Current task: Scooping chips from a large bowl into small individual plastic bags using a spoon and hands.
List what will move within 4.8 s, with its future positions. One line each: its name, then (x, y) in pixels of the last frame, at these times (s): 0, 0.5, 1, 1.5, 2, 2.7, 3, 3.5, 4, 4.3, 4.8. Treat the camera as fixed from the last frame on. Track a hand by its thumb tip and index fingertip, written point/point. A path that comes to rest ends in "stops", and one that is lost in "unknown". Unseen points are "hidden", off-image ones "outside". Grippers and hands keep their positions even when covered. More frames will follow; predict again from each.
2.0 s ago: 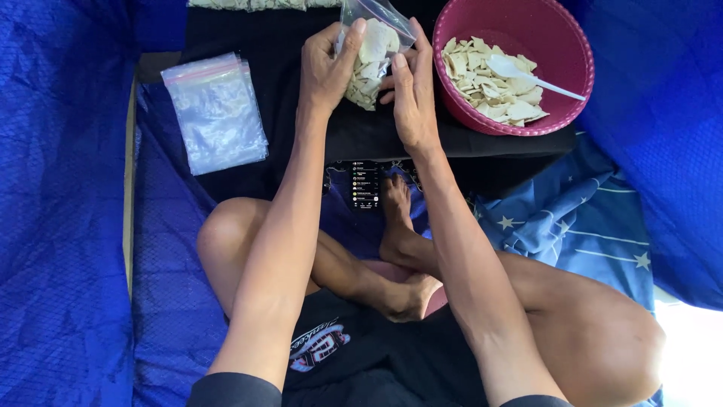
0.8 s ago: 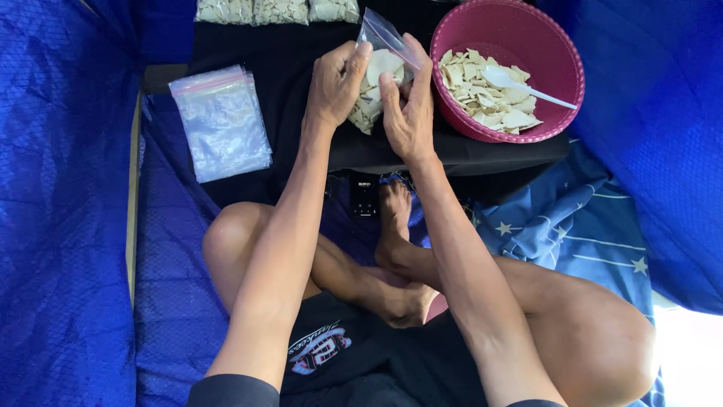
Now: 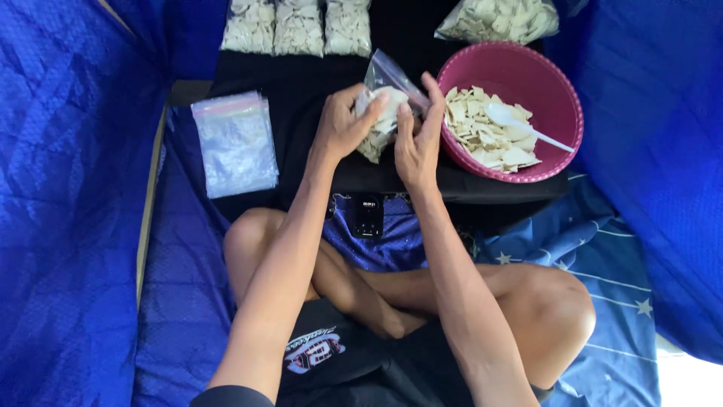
small clear zip bag of chips: (384, 110) (371, 110) (367, 90) (375, 91) (365, 93) (353, 71) (359, 74) (358, 71) (373, 99) (385, 103) (363, 95)
left hand: (383, 102)/(371, 110) (372, 119)/(367, 99) (371, 89)/(360, 69) (368, 72)/(364, 86) (364, 85)/(357, 98) (349, 76)/(319, 48) (356, 66)/(335, 43) (343, 55)/(324, 53) (361, 91)/(349, 66) (376, 94)/(363, 74) (353, 77)/(336, 56)
right hand: (402, 110)/(425, 78) (427, 81)/(419, 69) (415, 99)/(407, 86) (401, 83)/(426, 52) (390, 80)/(388, 80) (390, 69)/(389, 63) (412, 78)/(393, 77) (401, 67)/(387, 58) (414, 90)/(400, 74) (419, 85)/(408, 76) (394, 93)/(398, 89)

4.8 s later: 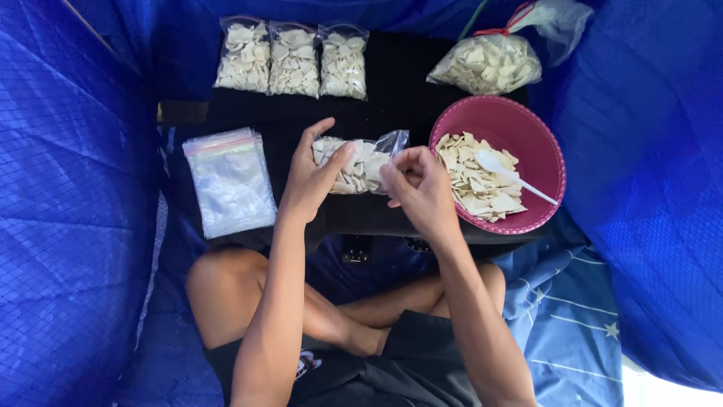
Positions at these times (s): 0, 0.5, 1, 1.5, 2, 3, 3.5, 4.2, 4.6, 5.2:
small clear zip bag of chips: (358, 164) (358, 138) (366, 166) (377, 154) (372, 161) (360, 178) (416, 168) (447, 158) stops
white plastic spoon: (509, 174) (509, 174) (509, 174) (509, 174) (509, 174) (509, 174) (520, 155) (508, 150) (518, 145) (512, 134)
left hand: (349, 148)/(332, 120) (344, 139)/(318, 104) (355, 151)/(332, 117) (367, 142)/(338, 110) (350, 142)/(336, 115) (352, 171)/(321, 141) (410, 165)/(412, 152) (442, 139)/(449, 136) (443, 143)/(451, 127) (442, 142)/(448, 137)
right hand: (388, 168)/(392, 161) (397, 175)/(412, 146) (392, 167)/(381, 146) (409, 151)/(390, 134) (407, 157)/(390, 142) (391, 189)/(414, 159) (538, 153)/(534, 146) (536, 164)/(527, 160) (560, 163)/(547, 156) (555, 151)/(536, 145)

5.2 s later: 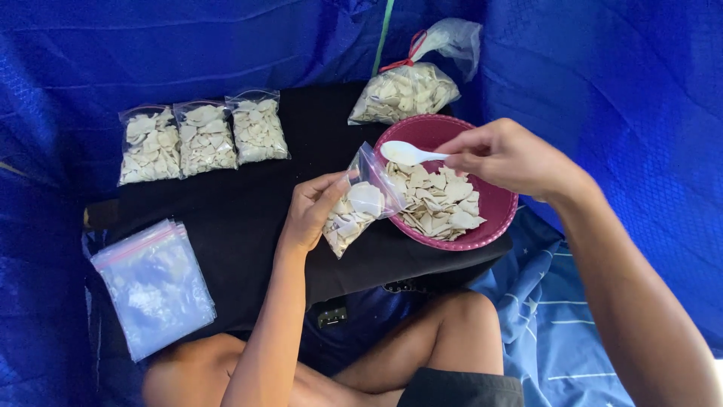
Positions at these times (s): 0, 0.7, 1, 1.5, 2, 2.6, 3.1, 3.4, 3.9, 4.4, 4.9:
small clear zip bag of chips: (359, 201) (365, 200) (360, 196) (363, 198) (359, 192) (361, 195) (360, 199) (361, 195) (353, 186) (354, 189) (361, 196)
white plastic spoon: (424, 155) (440, 133) (441, 170) (469, 199) (449, 195) (425, 163) (426, 165) (414, 155) (446, 155) (431, 189) (430, 158)
left hand: (348, 183)/(356, 175) (355, 188)/(359, 173) (342, 175)/(356, 167) (344, 178)/(356, 166) (343, 173)/(355, 164) (347, 172)/(359, 164) (346, 173)/(359, 163) (348, 179)/(356, 170) (337, 167)/(347, 179) (339, 167)/(342, 189) (347, 166)/(348, 195)
right hand: (453, 165)/(436, 163) (473, 136)/(469, 141) (465, 185)/(452, 177) (496, 198)/(498, 203) (478, 203)/(468, 200) (460, 172)/(448, 165) (454, 171)/(445, 168) (446, 165)/(439, 166) (471, 161)/(458, 162) (452, 195)/(440, 191) (462, 168)/(447, 164)

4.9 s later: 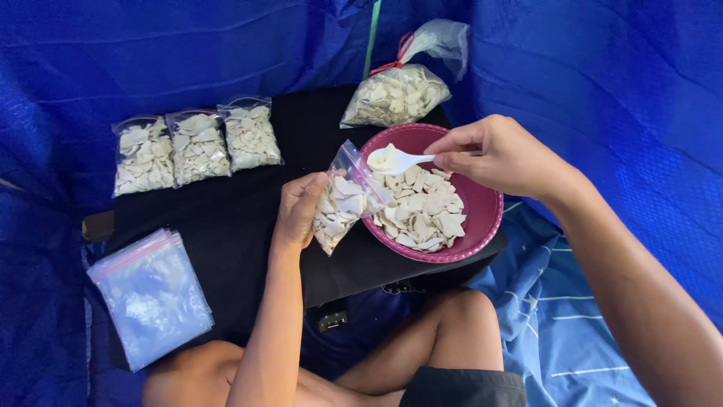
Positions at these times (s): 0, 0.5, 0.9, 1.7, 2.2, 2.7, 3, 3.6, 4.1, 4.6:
white plastic spoon: (412, 159) (409, 158) (395, 160) (430, 147) (415, 195) (424, 169) (408, 159) (371, 157) (375, 160) (436, 201)
left hand: (327, 171)/(331, 200) (323, 173)/(336, 190) (326, 175)/(340, 184) (319, 175)/(334, 173) (316, 170)/(333, 166) (314, 170)/(334, 167) (316, 170)/(336, 167) (318, 179)/(335, 187) (316, 171)/(330, 166) (311, 188)/(325, 179)
right hand: (440, 167)/(426, 163) (437, 160)/(428, 158) (424, 159)/(411, 159) (453, 148)/(448, 146) (425, 202)/(413, 205) (442, 176)/(432, 171) (431, 164)/(421, 160) (387, 154)/(382, 162) (404, 159)/(410, 161) (362, 193)/(347, 162)

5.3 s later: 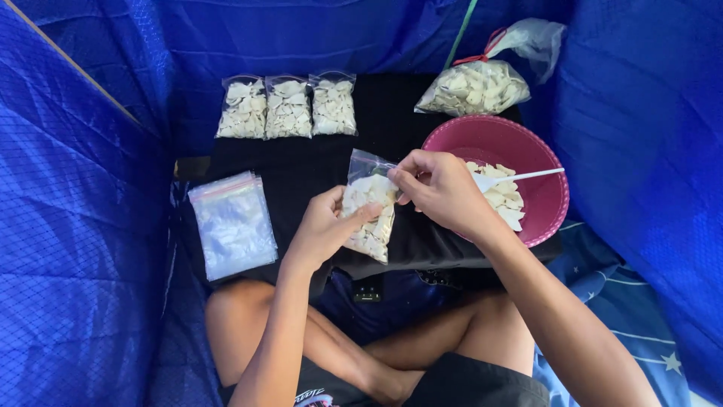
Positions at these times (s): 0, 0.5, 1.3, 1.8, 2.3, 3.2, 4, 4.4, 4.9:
small clear zip bag of chips: (371, 206) (372, 203) (388, 205) (407, 209) (408, 209) (408, 214) (393, 211) (403, 227) (404, 227)
white plastic spoon: (508, 179) (508, 179) (488, 184) (536, 183) (489, 190) (484, 213) (506, 194) (505, 174) (483, 192)
left hand: (381, 210)/(370, 202) (384, 219)/(373, 178) (378, 186)/(374, 155) (392, 184)/(402, 160) (394, 177)/(406, 152) (402, 187)/(413, 164) (377, 182)/(388, 161) (392, 196)/(407, 181) (398, 197)/(412, 177)
right hand: (397, 179)/(396, 186) (402, 186)/(402, 190) (473, 158)/(464, 152) (556, 178)/(556, 190) (484, 205)/(469, 207) (486, 228)/(482, 226) (513, 211)/(501, 209) (513, 184)/(511, 190) (481, 212)/(472, 211)

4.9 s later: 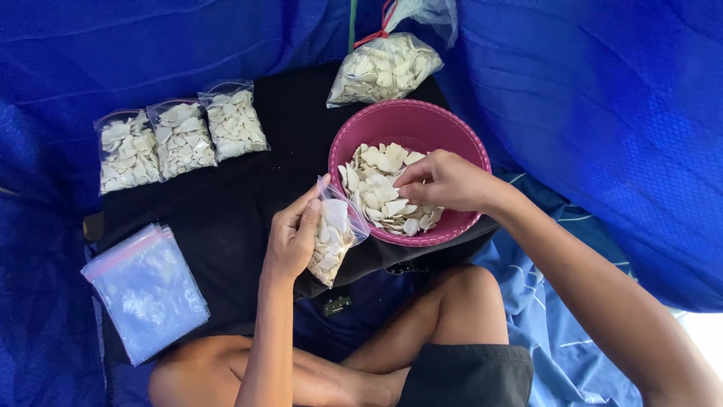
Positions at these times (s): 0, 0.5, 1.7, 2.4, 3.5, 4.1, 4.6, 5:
small clear zip bag of chips: (334, 234) (333, 232) (334, 227) (301, 213) (276, 220) (280, 225) (275, 232) (275, 234)
white plastic spoon: (396, 183) (401, 177) (353, 195) (403, 178) (418, 178) stops
left hand: (318, 205)/(328, 179) (315, 200)/(322, 171) (311, 204)/(320, 180) (286, 193)/(291, 202) (270, 213)/(258, 185) (264, 211)/(264, 199) (247, 206)/(247, 208) (243, 205)/(251, 210)
right hand: (408, 196)/(400, 196) (420, 182)/(407, 181) (372, 195)/(376, 196) (407, 177)/(400, 161) (294, 191)/(301, 190) (297, 193)/(305, 198) (289, 209)/(287, 207) (288, 213)/(292, 214)

